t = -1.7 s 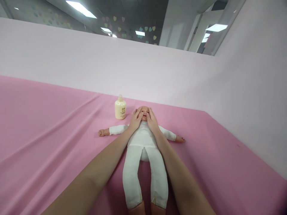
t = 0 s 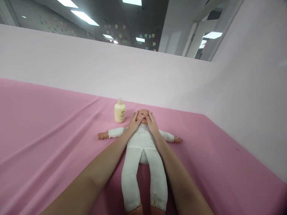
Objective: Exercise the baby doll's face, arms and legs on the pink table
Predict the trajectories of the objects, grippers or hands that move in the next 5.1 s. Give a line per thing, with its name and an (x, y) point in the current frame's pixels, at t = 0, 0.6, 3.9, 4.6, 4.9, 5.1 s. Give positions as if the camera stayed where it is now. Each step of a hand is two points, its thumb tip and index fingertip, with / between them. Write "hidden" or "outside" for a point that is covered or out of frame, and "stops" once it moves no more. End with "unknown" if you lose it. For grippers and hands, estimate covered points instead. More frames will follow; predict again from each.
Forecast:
left hand: (142, 116)/(138, 110) (142, 117)/(143, 111) (143, 116)/(139, 110) (138, 113)/(138, 110) (135, 112)/(138, 110) (134, 113)/(137, 111)

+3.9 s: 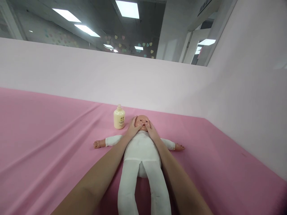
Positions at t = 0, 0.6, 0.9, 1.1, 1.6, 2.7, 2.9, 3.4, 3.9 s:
left hand: (142, 122)/(138, 116) (137, 120)/(137, 116) (134, 119)/(137, 116) (133, 120)/(136, 118) (132, 123)/(135, 119) (134, 120)/(136, 118) (138, 120)/(136, 116) (139, 120)/(136, 115) (133, 119)/(137, 119)

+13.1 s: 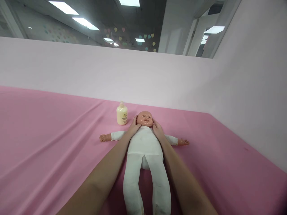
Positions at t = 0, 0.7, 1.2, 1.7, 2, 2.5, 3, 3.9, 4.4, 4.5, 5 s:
left hand: (140, 125)/(138, 114) (143, 120)/(137, 114) (136, 116)/(138, 115) (142, 119)/(139, 115) (143, 119)/(138, 114) (126, 109)/(131, 107) (113, 105)/(120, 99) (114, 107)/(120, 101) (113, 107)/(120, 101) stops

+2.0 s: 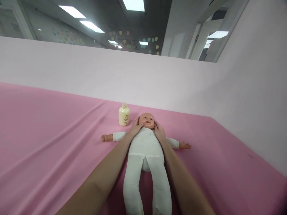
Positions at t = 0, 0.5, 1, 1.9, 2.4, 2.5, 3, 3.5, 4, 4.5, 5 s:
left hand: (144, 120)/(140, 116) (129, 110)/(133, 109) (116, 106)/(123, 100) (117, 108)/(123, 102) (116, 108)/(123, 102) (116, 108)/(123, 102) (115, 108)/(123, 102) (114, 106)/(122, 99) stops

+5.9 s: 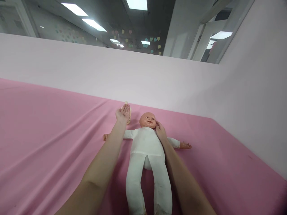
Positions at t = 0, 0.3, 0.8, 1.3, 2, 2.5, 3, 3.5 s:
left hand: (121, 109)/(124, 104) (121, 109)/(123, 104) (121, 109)/(123, 104) (131, 106)/(130, 101) (155, 114)/(157, 109) (154, 123)/(156, 116) (155, 131)/(160, 124) (152, 137)/(155, 132)
right hand: (155, 123)/(153, 119) (156, 123)/(153, 120) (155, 124)/(153, 120) (156, 123)/(153, 120) (163, 116)/(161, 111) (152, 125)/(153, 115) (153, 131)/(149, 126) (150, 144)/(150, 135)

